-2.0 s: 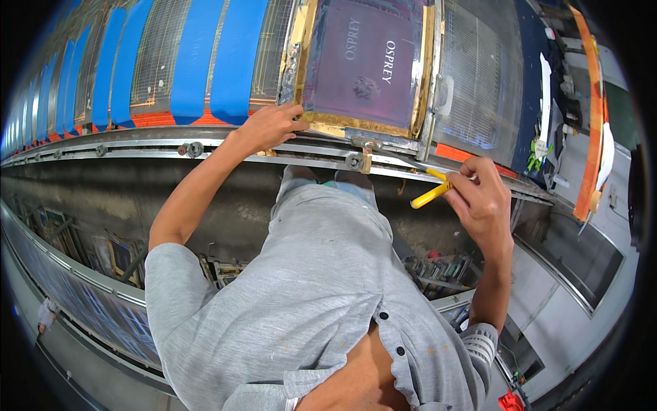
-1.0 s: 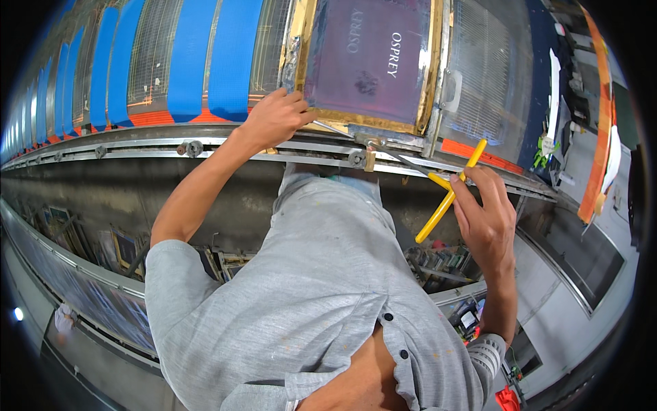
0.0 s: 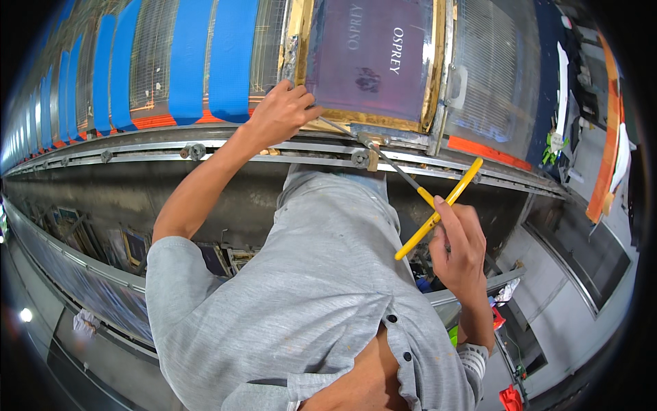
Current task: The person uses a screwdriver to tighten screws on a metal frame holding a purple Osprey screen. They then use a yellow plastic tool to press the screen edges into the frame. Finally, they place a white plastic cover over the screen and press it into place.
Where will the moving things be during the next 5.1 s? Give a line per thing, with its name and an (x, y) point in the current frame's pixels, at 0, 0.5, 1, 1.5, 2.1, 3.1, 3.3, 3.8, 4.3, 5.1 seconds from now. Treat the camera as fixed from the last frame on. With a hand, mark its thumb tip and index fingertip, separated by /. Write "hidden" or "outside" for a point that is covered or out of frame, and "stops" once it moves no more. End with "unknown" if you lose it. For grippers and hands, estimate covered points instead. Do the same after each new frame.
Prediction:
yellow T-handle wrench: (422, 191) (434, 191) (416, 184) (416, 173) (411, 161) (408, 166) (404, 159) (421, 164) (426, 166) (450, 178)
left hand: (301, 116)/(317, 110) (299, 109)/(317, 107) (301, 110)/(316, 108) (302, 108)/(317, 106) (302, 109)/(317, 108) (304, 110)/(317, 108) (302, 110)/(316, 108) (303, 108)/(318, 106) (289, 122)/(306, 114) (482, 102)/(486, 98)
right hand: (435, 231)/(440, 202) (442, 211)/(467, 183) (431, 190)/(444, 171) (439, 192)/(445, 176) (433, 189)/(427, 162) (411, 173)/(432, 154) (406, 162)/(420, 152) (449, 153)/(426, 169) (434, 164)/(410, 175) (447, 199)/(451, 186)

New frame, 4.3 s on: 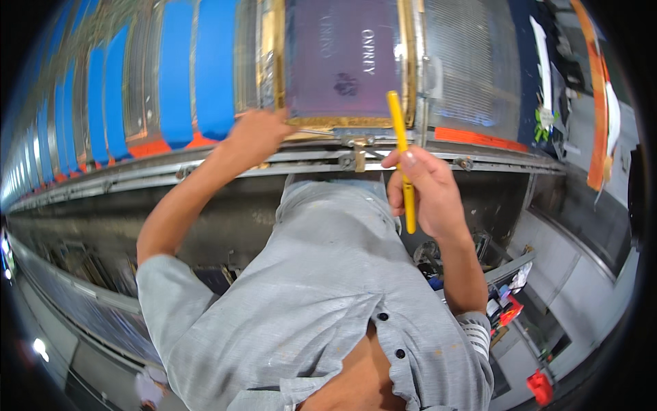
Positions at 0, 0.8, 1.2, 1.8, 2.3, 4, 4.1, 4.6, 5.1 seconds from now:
yellow T-handle wrench: (400, 156) (427, 164) (427, 153) (411, 186) (436, 213) (380, 164) (408, 178) (435, 171) (430, 188)
red and black screwdriver: hidden (460, 80) (447, 87) stops
left hand: (271, 136)/(286, 126) (462, 89)/(465, 84) (366, 101)/(366, 97) (336, 137)/(333, 130) (368, 158)/(359, 134) (309, 211)/(316, 123) (275, 181)/(275, 123) (293, 144)/(299, 133) (321, 125)/(327, 119)
right hand: (406, 152)/(387, 168) (427, 185)/(430, 172) (437, 156)/(413, 171) (405, 211)/(401, 186) (449, 176)/(452, 199) (424, 202)/(420, 193) (432, 185)/(432, 176) (435, 181)/(441, 175) (434, 194)/(440, 185)

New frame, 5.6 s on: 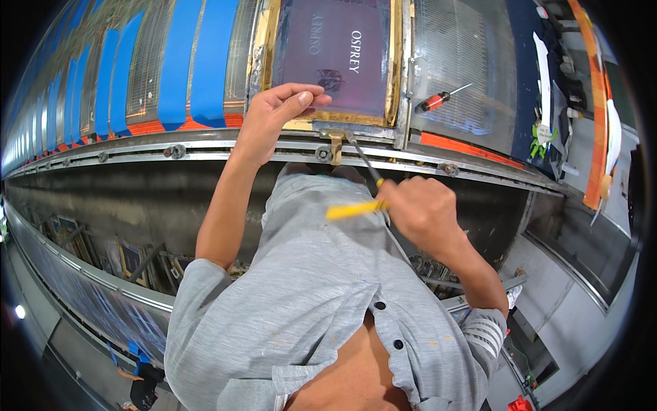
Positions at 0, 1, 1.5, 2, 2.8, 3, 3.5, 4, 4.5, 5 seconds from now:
yellow T-handle wrench: (378, 190) (389, 156) (386, 153) (504, 135) (500, 126) (492, 118) (493, 123) (493, 123) (493, 123) hidden
red and black screwdriver: (442, 97) (442, 97) (442, 97) (442, 97) (442, 97) (442, 97) (452, 56) (508, 95) (514, 81) hidden
purple Osprey printing screen in metal frame: (333, 41) (333, 41) (333, 41) (333, 41) (333, 41) (333, 41) (333, 41) (333, 41) (331, 41) (457, 56)
left hand: (308, 92)/(321, 89) (372, 110)/(384, 88) (373, 101)/(385, 84) (244, 88)/(243, 87) (381, 81)/(365, 49) (379, 80)/(362, 47) (370, 67)/(353, 40) (240, 88)/(232, 96) (253, 88)/(247, 104) (424, 98)/(406, 101)
right hand: (393, 193)/(392, 182) (405, 160)/(404, 155) (382, 159)/(391, 159) (514, 126)/(504, 128) (500, 120)/(489, 122) (491, 113)/(482, 117) (439, 53)/(444, 56) (499, 100)/(504, 100) (428, 44)/(426, 45) (528, 73)/(524, 75)

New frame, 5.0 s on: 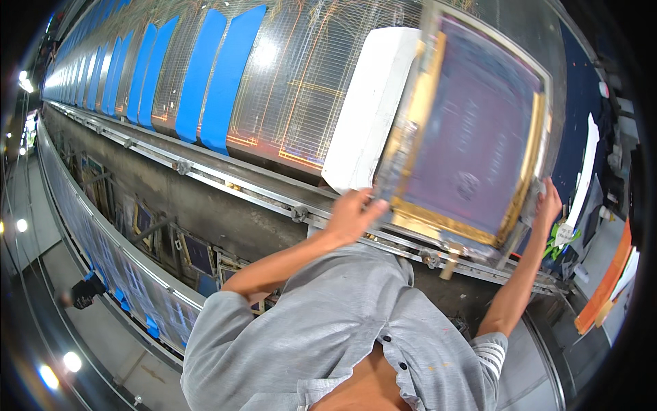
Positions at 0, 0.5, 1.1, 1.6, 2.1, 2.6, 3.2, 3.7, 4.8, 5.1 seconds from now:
purple Osprey printing screen in metal frame: (474, 139) (507, 163) (509, 152) stops
white paper template with yellow back: (368, 108) (368, 108) (368, 108) (368, 108) (374, 97) (382, 88) (385, 87) (387, 85) (373, 85) (364, 77)
left hand: (384, 203)/(375, 195) (441, 225)/(431, 219) (316, 178)/(311, 174) (311, 171)/(314, 171) (313, 165)/(314, 151) (375, 84)/(369, 55) (376, 75)/(368, 48) (375, 74)/(366, 47) (372, 71)/(372, 49) (379, 70)/(383, 49)
right hand: (548, 180)/(544, 180) (554, 204)/(551, 208) (535, 184)/(539, 182) (360, 127)/(363, 118) (410, 39)/(417, 38) (411, 21)/(421, 21) (409, 16)/(413, 17) (407, 14)/(409, 16) (382, 29)/(388, 19) (371, 36)/(378, 23)

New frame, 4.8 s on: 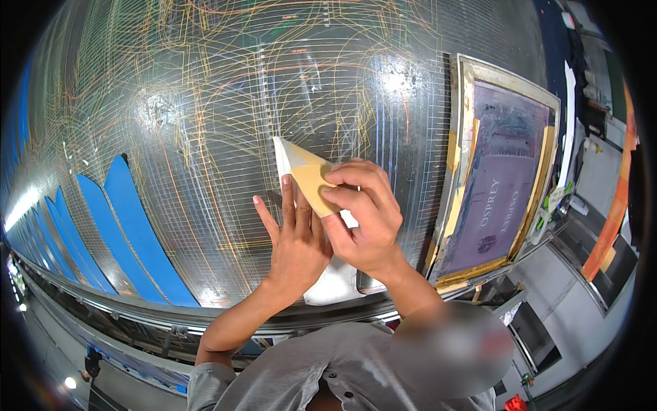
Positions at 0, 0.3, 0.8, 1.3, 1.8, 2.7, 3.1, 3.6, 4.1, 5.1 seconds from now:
white paper template with yellow back: (331, 211) (316, 209) (327, 217) (314, 211) (314, 210) (315, 208) (311, 208) (311, 205) (326, 200) (353, 191)
left hand: (328, 232)/(315, 196) (339, 241)/(333, 203) (337, 245)/(329, 209) (334, 238)/(323, 201) (336, 235)/(322, 199) (333, 232)/(317, 196) (332, 232)/(315, 195) (333, 231)/(315, 194) (340, 235)/(318, 193) (336, 248)/(310, 207)
right hand: (325, 208)/(330, 194) (314, 239)/(318, 221) (298, 248)/(302, 234) (298, 248)/(296, 231) (291, 248)/(292, 229) (302, 234)/(304, 216) (299, 234)/(300, 216) (302, 230)/(304, 212) (354, 133)/(365, 124) (356, 116)/(375, 109)

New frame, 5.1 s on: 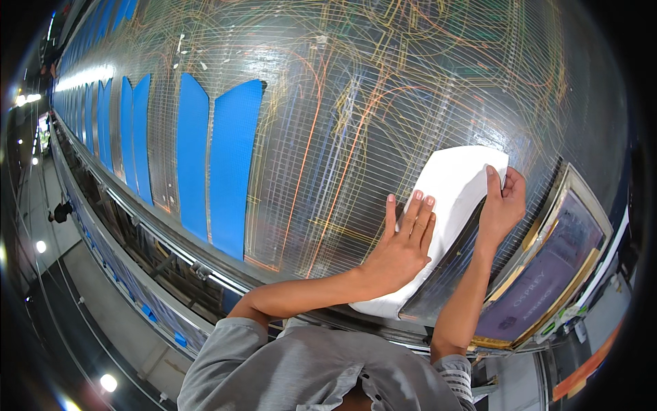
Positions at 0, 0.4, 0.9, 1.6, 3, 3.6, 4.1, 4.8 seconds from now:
white paper template with yellow back: (439, 221) (429, 222) (426, 218) (427, 224) (435, 220) (428, 223) (458, 370) (303, 253)
left hand: (426, 259)/(428, 217) (414, 240)/(406, 187) (389, 160)/(359, 107) (397, 209)/(386, 158) (418, 223)/(422, 169) (415, 224)/(417, 168) (354, 346)/(367, 325) (309, 141)/(322, 132)
right hand: (492, 167)/(503, 169) (489, 169)/(499, 170) (484, 162)/(496, 164) (485, 166)/(499, 169) (489, 165)/(500, 165) (493, 172)/(500, 178) outside/(538, 406) (332, 326)/(335, 307)

